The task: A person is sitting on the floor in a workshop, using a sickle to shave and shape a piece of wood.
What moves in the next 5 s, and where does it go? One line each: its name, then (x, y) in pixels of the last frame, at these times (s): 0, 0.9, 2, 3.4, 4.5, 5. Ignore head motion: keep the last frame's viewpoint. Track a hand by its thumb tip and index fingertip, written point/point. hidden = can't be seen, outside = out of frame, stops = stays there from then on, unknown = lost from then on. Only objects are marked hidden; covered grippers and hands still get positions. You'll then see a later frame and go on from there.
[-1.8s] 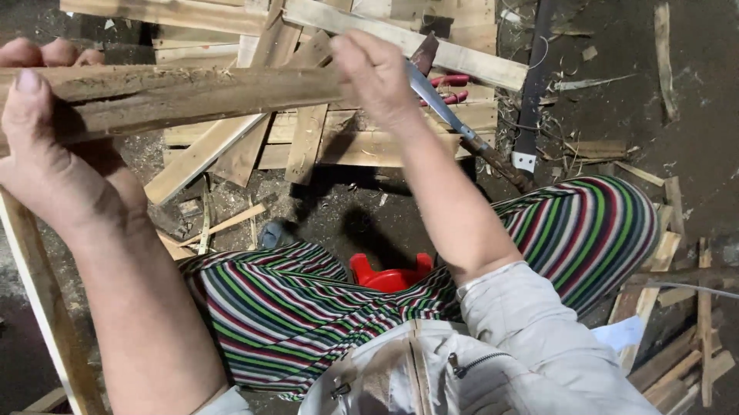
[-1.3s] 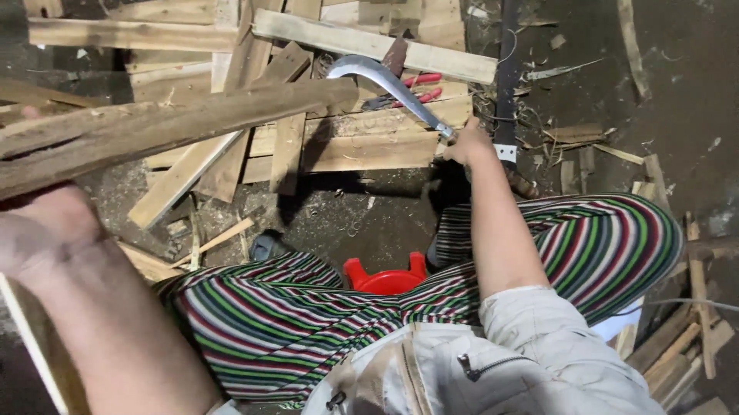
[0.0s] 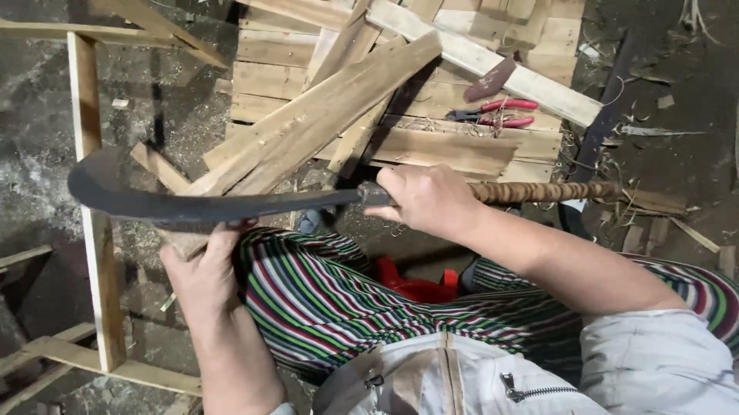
rough wooden plank: (312, 121) (305, 144) (298, 159) (278, 163) (276, 164) (263, 163)
sickle with long wrapped handle: (375, 195) (451, 151) (450, 165) (492, 131) stops
left hand: (238, 221)/(219, 215) (241, 236)/(218, 216) (233, 243)/(209, 218) (197, 235)/(181, 205) (189, 205)/(168, 188) (180, 214)/(137, 182)
right hand: (371, 211)/(395, 183) (438, 162)/(458, 145) (440, 169)/(460, 156) (384, 117)/(391, 109) (410, 107)/(403, 105) (407, 112)/(407, 108)

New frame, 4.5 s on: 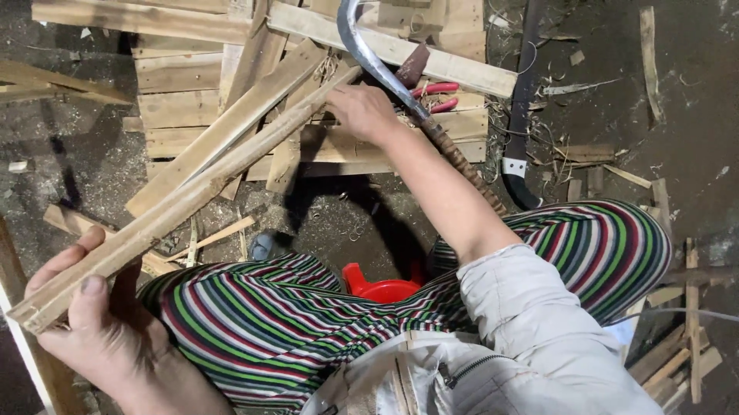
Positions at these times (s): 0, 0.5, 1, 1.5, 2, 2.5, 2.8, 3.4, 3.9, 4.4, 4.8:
rough wooden plank: (196, 194) (181, 196) (186, 188) (176, 190) (176, 189) (188, 191) (183, 193) (194, 203) (199, 199) (210, 199) (226, 208)
left hand: (89, 270)/(63, 255) (85, 280)/(22, 258) (104, 270)/(34, 246) (104, 279)/(28, 250) (95, 262)/(62, 274) (117, 269)/(77, 278) (124, 270)/(90, 264) (164, 275)/(102, 268) (179, 277)/(108, 260) (191, 299)/(153, 268) (209, 273)/(162, 267)
right hand: (335, 99)/(327, 99) (332, 106)/(332, 101) (332, 81)/(328, 93) (340, 106)/(343, 118) (226, 155)/(215, 139) (253, 122)/(254, 135) (204, 172)/(186, 157) (176, 200)/(183, 211) (171, 221)/(178, 229) (129, 336)/(103, 322) (128, 318)/(132, 324)

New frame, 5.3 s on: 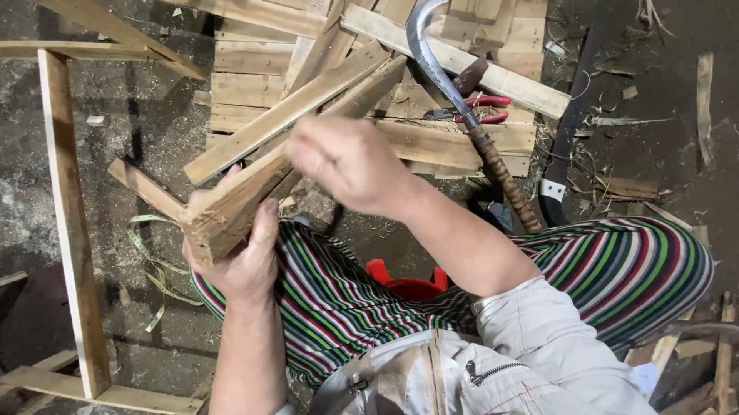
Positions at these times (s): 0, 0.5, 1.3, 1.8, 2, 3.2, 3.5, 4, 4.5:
rough wooden plank: (294, 152) (310, 145) (303, 148) (260, 136) (261, 152) (257, 144) (261, 149) (267, 145) (261, 147)
sickle with long wrapped handle: (472, 124) (472, 124) (472, 124) (471, 122) (462, 123) (392, 153) (436, 135) (435, 137) (426, 136)
left hand: (278, 194)/(239, 194) (265, 220)/(224, 192) (258, 218)/(227, 193) (181, 190)/(135, 170) (177, 188)/(146, 179) (147, 182)/(122, 172) (152, 185)/(124, 178) (150, 185)/(127, 174) (183, 208)/(139, 170)
right hand: (296, 139)/(294, 147) (210, 224)/(203, 207) (269, 122)/(274, 127) (464, 125)/(470, 108) (455, 129)/(464, 120) (376, 160)/(402, 151) (416, 141)/(439, 141) (416, 141)/(440, 142) (406, 142)/(426, 142)

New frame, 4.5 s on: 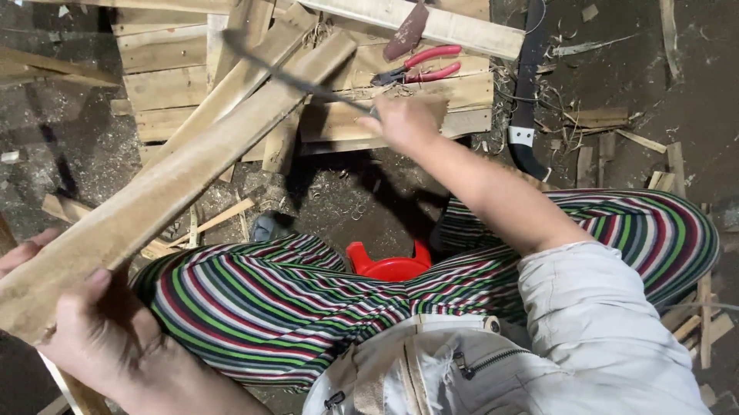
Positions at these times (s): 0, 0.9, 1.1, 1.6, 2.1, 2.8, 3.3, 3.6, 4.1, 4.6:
rough wooden plank: (179, 179) (181, 182) (177, 181) (183, 182) (198, 190) (194, 198) (189, 196) (191, 196) (179, 188) (187, 185)
sickle with long wrapped handle: (376, 113) (349, 131) (330, 170) (324, 156) (274, 198) (260, 188) (282, 171) (278, 108) (284, 187) (297, 169)
left hand: (99, 278)/(21, 254) (111, 281)/(26, 264) (105, 288)/(20, 269) (113, 293)/(28, 270) (166, 276)/(77, 260) (172, 270)/(119, 240) (156, 266)/(98, 233) (163, 264)/(106, 231) (129, 255)/(77, 233) (139, 256)/(89, 225)
right hand: (358, 119)/(381, 114) (331, 142)/(359, 132) (316, 177)/(338, 156) (311, 171)/(335, 153) (259, 179)/(216, 153) (241, 202)/(203, 165) (254, 189)/(217, 131) (279, 123)/(255, 81) (275, 184)/(282, 168) (298, 160)/(309, 165)

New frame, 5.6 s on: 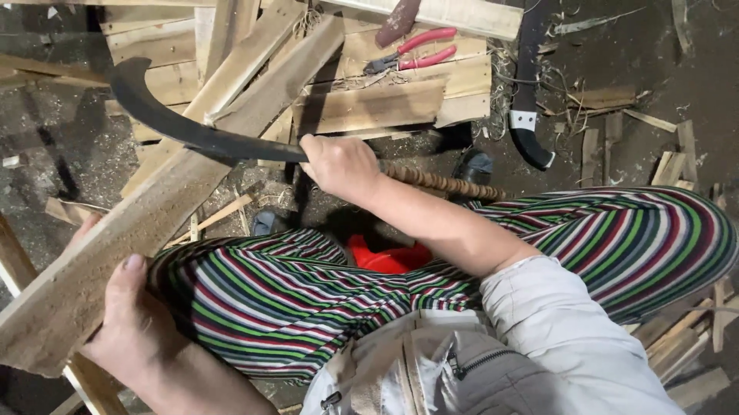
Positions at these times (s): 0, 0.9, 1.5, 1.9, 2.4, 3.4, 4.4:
rough wooden plank: (191, 179) (183, 189) (180, 198) (189, 194) (189, 197) (195, 211) (201, 210)
sickle with long wrapped handle: (309, 156) (315, 141) (294, 172) (302, 146) (308, 142) (305, 98) (298, 141)
left hand: (141, 262)/(87, 231) (140, 270)/(87, 239) (149, 280)/(93, 239) (160, 265)/(110, 232) (160, 264)/(109, 234) (181, 293)/(126, 253) (195, 277)/(141, 241)
right hand: (302, 151)/(316, 151) (317, 135)/(327, 140) (291, 171)/(303, 161) (311, 140)/(316, 137) (307, 136)/(319, 139) (304, 108)/(288, 82) (283, 145)/(260, 116)

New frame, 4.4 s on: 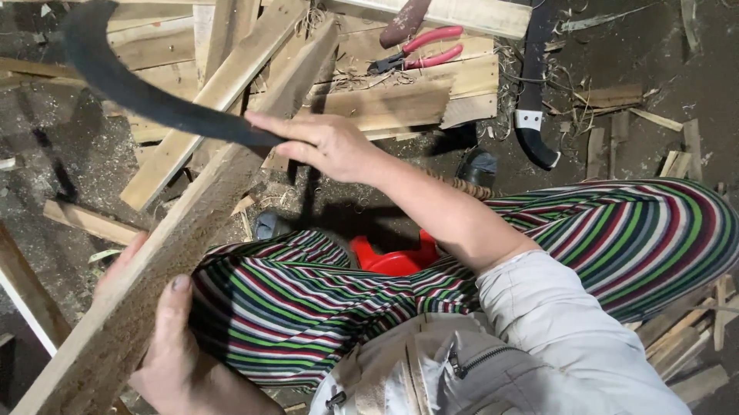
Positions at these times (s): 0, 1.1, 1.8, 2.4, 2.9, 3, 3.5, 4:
rough wooden plank: (196, 213) (177, 208) (173, 202) (176, 201) (175, 204) (176, 206) (172, 204) (205, 210)
sickle with long wrapped handle: (294, 142) (300, 185) (294, 194) (320, 150) (319, 146) (307, 174) (294, 187) (279, 253)
left hand: (190, 282)/(135, 245) (163, 273)/(112, 237) (146, 267)/(88, 250) (147, 281)/(68, 263) (146, 282)/(96, 257) (143, 287)/(96, 253) (137, 281)/(95, 262) (175, 272)/(131, 254)
right hand: (279, 146)/(256, 117) (275, 198)/(289, 187) (276, 199)/(279, 188) (299, 157)/(299, 150) (306, 145)/(307, 149) (288, 167)/(286, 167) (275, 189)/(257, 152) (245, 287)/(187, 247)

